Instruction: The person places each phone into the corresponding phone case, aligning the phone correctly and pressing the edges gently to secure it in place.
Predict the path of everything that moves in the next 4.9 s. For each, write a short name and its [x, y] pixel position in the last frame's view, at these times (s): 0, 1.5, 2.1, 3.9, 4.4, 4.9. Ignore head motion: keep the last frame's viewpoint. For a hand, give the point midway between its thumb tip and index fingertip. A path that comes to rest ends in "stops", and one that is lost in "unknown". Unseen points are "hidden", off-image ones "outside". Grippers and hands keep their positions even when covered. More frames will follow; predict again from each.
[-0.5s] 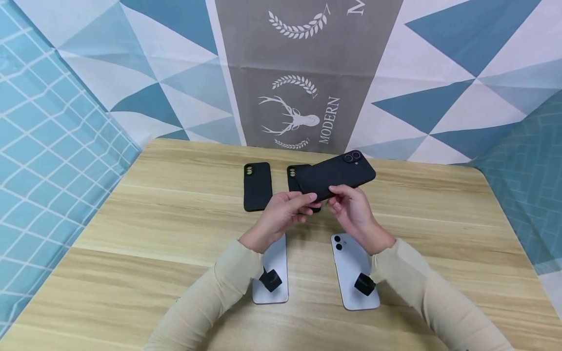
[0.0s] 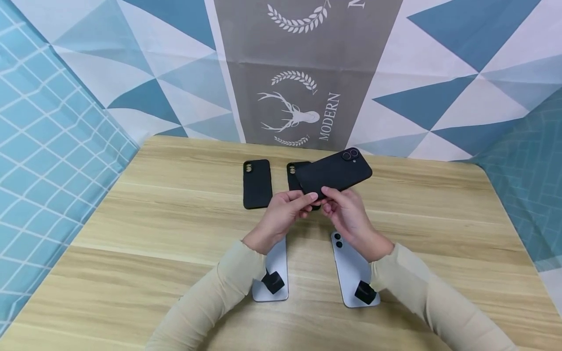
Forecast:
pink phone in black case: [333, 174] [332, 183] [333, 181] hidden [394, 182] [392, 181]
left hand: [312, 200] [306, 194] [311, 199] [245, 179] stops
right hand: [319, 192] [336, 188] [341, 183] unknown

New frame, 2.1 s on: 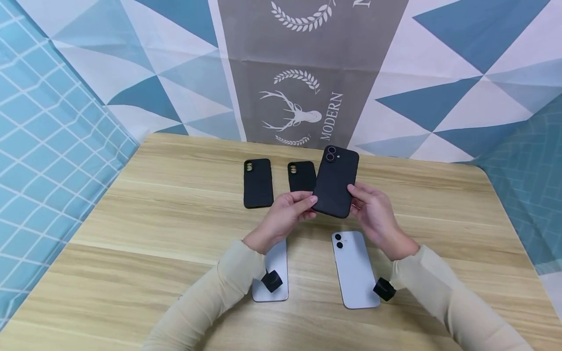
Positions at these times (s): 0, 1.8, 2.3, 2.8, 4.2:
pink phone in black case: [335, 181] hidden [395, 183] stops
left hand: [312, 199] [246, 178] [245, 179] [245, 181] [241, 179]

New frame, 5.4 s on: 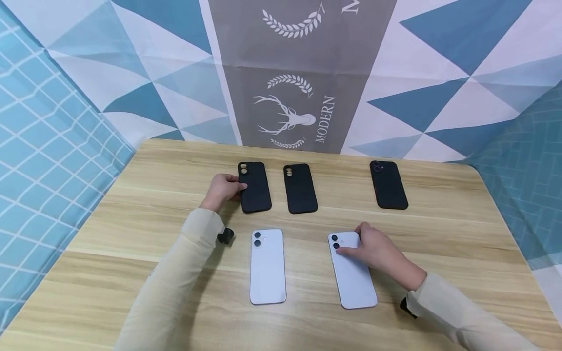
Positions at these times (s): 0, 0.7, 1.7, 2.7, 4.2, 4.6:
black phone case: [255, 187] [254, 187] [253, 184] [282, 199] [320, 245] [324, 248]
white phone: [352, 270] [352, 269] [352, 274] [350, 265] [346, 248] [347, 247]
left hand: [236, 182] [235, 182] [233, 179] [263, 194] [302, 237] [306, 241]
right hand: [344, 244] [345, 246] [347, 244] [352, 235] [349, 217] [346, 216]

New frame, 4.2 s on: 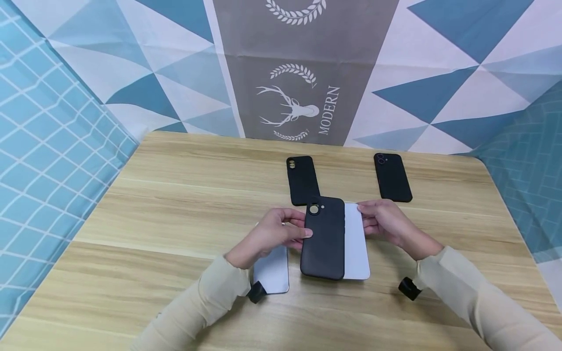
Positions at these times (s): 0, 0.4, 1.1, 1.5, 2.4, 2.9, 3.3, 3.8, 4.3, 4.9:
black phone case: [323, 238] [327, 241] [331, 242] [334, 239] [338, 238] [335, 239] [341, 243] [348, 255] [347, 254] [328, 219]
white phone: [350, 241] [350, 241] [353, 241] [354, 240] [338, 238] [335, 239] [341, 243] [348, 255] [347, 254] [328, 219]
left hand: [305, 229] [309, 233] [313, 234] [315, 233] [320, 234] [319, 234] [319, 228] [321, 225] [323, 234] [296, 212]
right hand: [352, 210] [350, 209] [347, 209] [347, 208] [349, 208] [340, 209] [339, 210] [332, 219] [326, 217] [349, 210]

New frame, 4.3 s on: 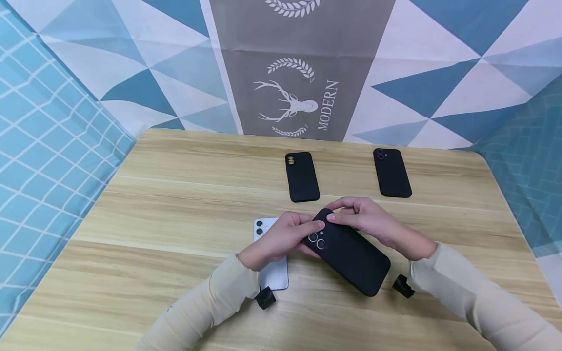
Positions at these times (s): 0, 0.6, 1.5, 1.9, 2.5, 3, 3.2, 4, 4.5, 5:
black phone case: [346, 252] [327, 216] [320, 199] [319, 198] [327, 199] [324, 200] [320, 201] [319, 210] [322, 208] [323, 217]
white phone: [346, 252] [327, 216] [320, 199] [319, 198] [327, 199] [324, 200] [320, 201] [319, 210] [322, 208] [323, 217]
left hand: [322, 231] [295, 209] [285, 201] [285, 200] [293, 198] [319, 212] [315, 210] [309, 214] [317, 217] [312, 222]
right hand: [325, 214] [348, 207] [356, 218] [356, 216] [340, 220] [337, 222] [334, 223] [346, 204] [346, 207] [344, 209]

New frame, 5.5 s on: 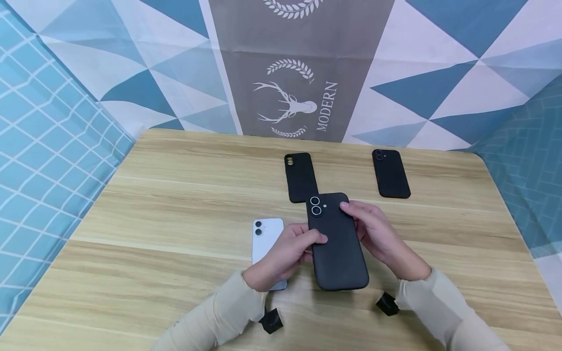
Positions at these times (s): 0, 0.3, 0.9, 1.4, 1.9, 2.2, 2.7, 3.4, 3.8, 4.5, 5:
black phone case: [336, 241] [336, 236] [336, 211] [332, 209] [334, 200] [330, 206] [331, 206] [340, 201] [349, 202] [351, 199] [353, 200]
white phone: [336, 241] [336, 236] [336, 211] [332, 209] [334, 200] [330, 206] [331, 206] [340, 201] [349, 202] [351, 199] [353, 200]
left hand: [325, 240] [328, 237] [316, 222] [309, 216] [336, 227] [350, 227] [339, 222] [323, 222] [323, 224] [328, 228] [329, 232]
right hand: [337, 211] [346, 208] [361, 202] [367, 208] [369, 210] [364, 217] [367, 216] [352, 219] [352, 219] [349, 214] [351, 212]

